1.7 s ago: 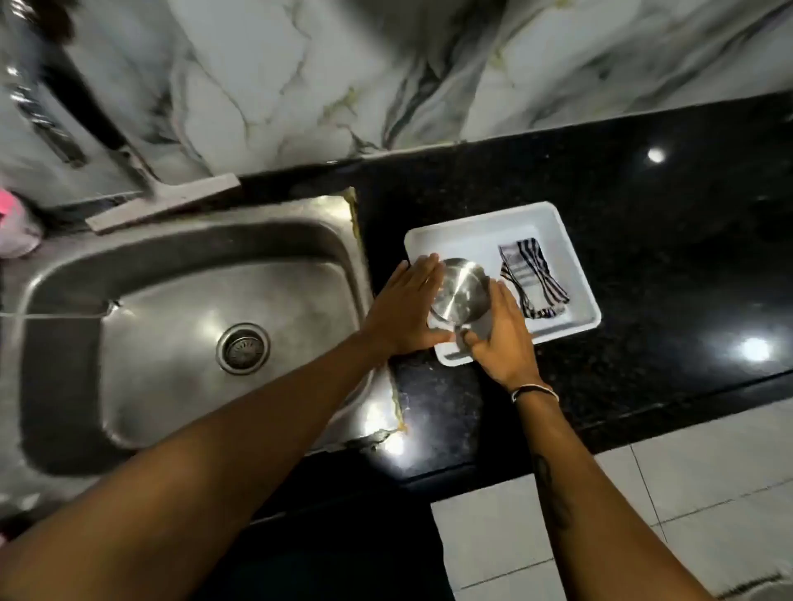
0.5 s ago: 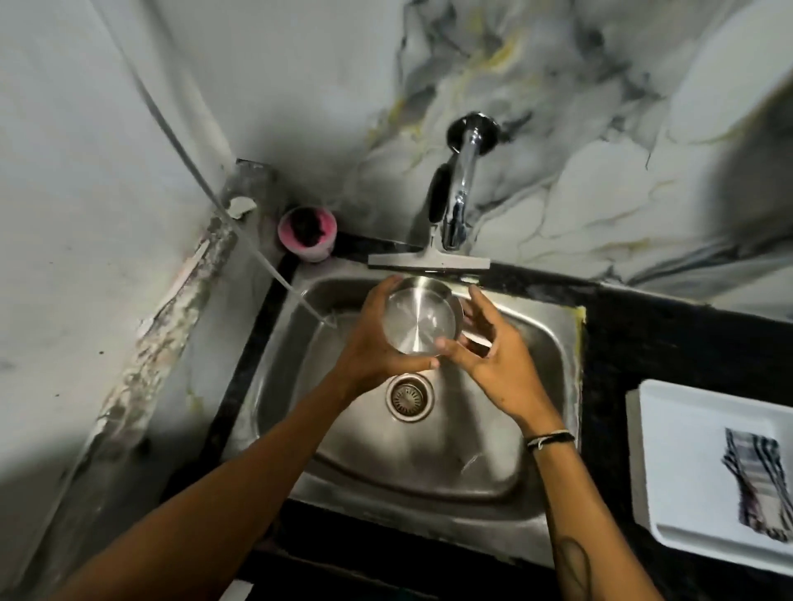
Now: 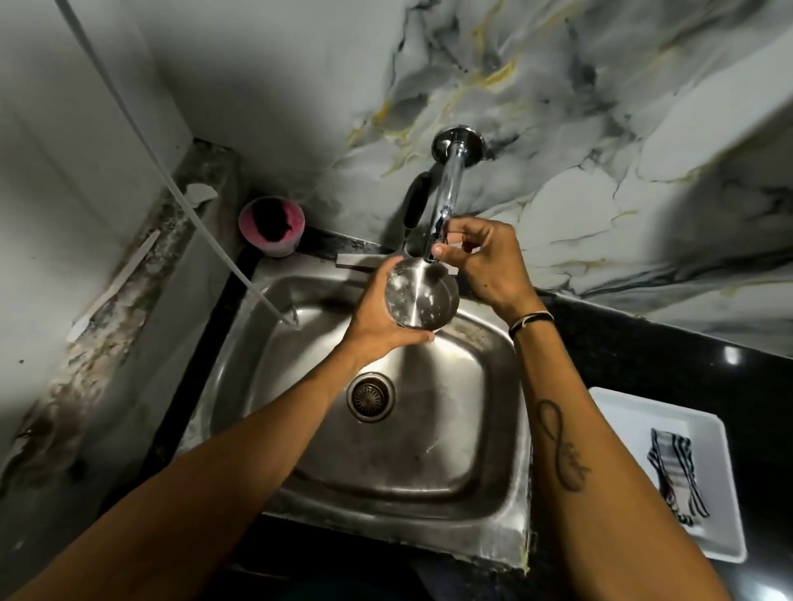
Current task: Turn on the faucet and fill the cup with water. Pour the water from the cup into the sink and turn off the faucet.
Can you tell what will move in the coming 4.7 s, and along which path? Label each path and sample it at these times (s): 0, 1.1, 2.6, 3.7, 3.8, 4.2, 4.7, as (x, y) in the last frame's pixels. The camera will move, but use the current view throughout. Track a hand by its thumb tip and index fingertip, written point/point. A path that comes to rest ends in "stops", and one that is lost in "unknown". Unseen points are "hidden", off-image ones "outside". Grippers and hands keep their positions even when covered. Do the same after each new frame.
stainless steel cup: (421, 294) (406, 296) (411, 313) (382, 365) (384, 366) (385, 368) (405, 379)
left hand: (431, 345)/(409, 264) (413, 343)/(395, 272) (413, 356)/(398, 281) (358, 378)/(398, 333) (346, 372)/(394, 351) (383, 373)/(395, 370) (389, 408)/(411, 342)
right hand: (436, 254)/(454, 259) (430, 261)/(437, 238) (440, 247)/(428, 232) (441, 248)/(428, 240) (442, 250)/(429, 242) (444, 252)/(433, 241) (461, 281)/(456, 267)

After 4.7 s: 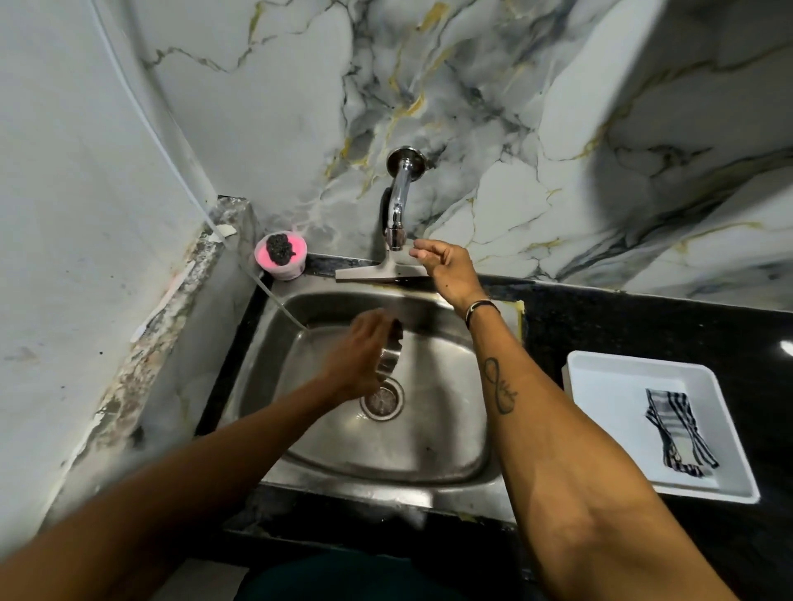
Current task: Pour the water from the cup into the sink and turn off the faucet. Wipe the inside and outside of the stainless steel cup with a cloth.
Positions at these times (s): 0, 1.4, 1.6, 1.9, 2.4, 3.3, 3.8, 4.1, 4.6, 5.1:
stainless steel cup: (388, 348) (452, 369) (403, 346) (362, 319) (367, 306) (349, 290) (372, 309) (367, 311) (383, 318) (365, 296)
black and white striped cloth: (679, 430) (446, 371) (394, 352) (344, 329) (376, 311) (441, 282) (375, 300) (361, 312) (385, 327) (418, 290)
left hand: (378, 375)/(389, 317) (466, 419)/(446, 351) (424, 402)/(400, 330) (379, 378)/(356, 299) (382, 356)/(365, 268) (378, 336)/(326, 259) (391, 360)/(363, 272) (383, 364)/(358, 274) (392, 369)/(383, 273) (390, 336)/(349, 264)
right hand: (419, 259)/(417, 252) (462, 395)/(438, 380) (411, 377)/(388, 369) (367, 362)/(331, 357) (387, 327)/(389, 320) (437, 290)/(429, 262) (386, 321)/(358, 300) (375, 334)/(339, 318) (398, 351)/(394, 351) (416, 300)/(409, 262)

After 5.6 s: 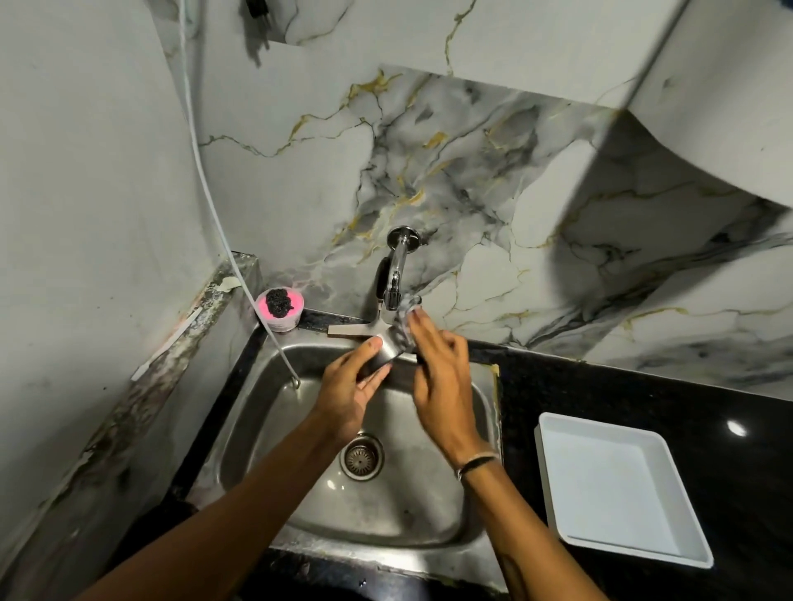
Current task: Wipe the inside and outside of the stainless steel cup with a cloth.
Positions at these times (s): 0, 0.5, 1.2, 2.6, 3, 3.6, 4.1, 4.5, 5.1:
stainless steel cup: (388, 346) (382, 364) (396, 358) hidden hidden (386, 341) (396, 328) (388, 323) (407, 344)
black and white striped cloth: (408, 321) (399, 313) (413, 317) hidden hidden (413, 289) (472, 362) (439, 357) (469, 309)
left hand: (376, 346)/(385, 340) (364, 343)/(403, 341) (376, 334)/(425, 332) unknown
right hand: (431, 373)/(411, 313) (426, 343)/(394, 302) (447, 336)/(416, 297) unknown

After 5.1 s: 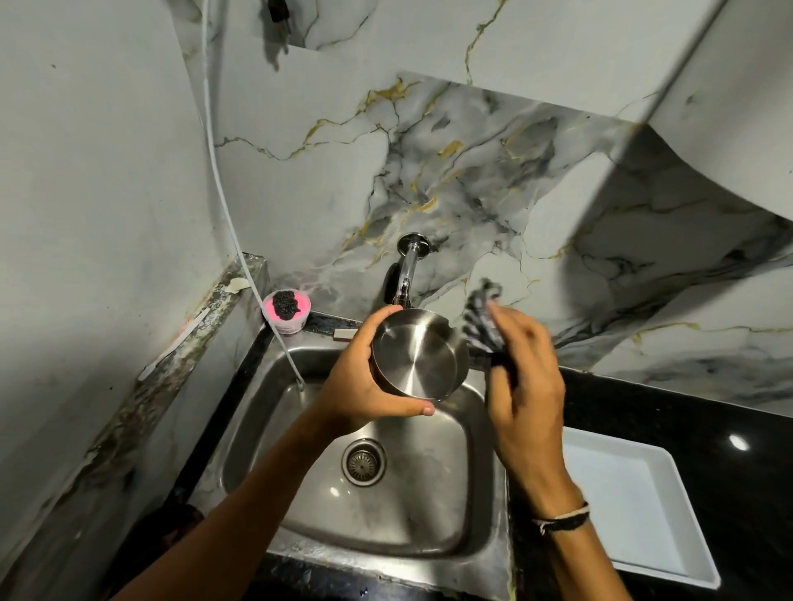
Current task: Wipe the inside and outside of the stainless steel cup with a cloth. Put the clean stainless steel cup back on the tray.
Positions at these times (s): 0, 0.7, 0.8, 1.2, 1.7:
stainless steel cup: (419, 354) (451, 375) (464, 378) (502, 426) (615, 498)
black and white striped cloth: (484, 322) (451, 428) (455, 414) (590, 457) (663, 487)
left hand: (428, 409)/(406, 312) (445, 437)/(435, 348) (456, 441)/(444, 354) (521, 476)/(490, 394) (628, 543)/(592, 460)
right hand: (485, 371)/(474, 311) (453, 416)/(420, 410) (460, 413)/(434, 383) (608, 472)/(598, 430) (677, 519)/(667, 485)

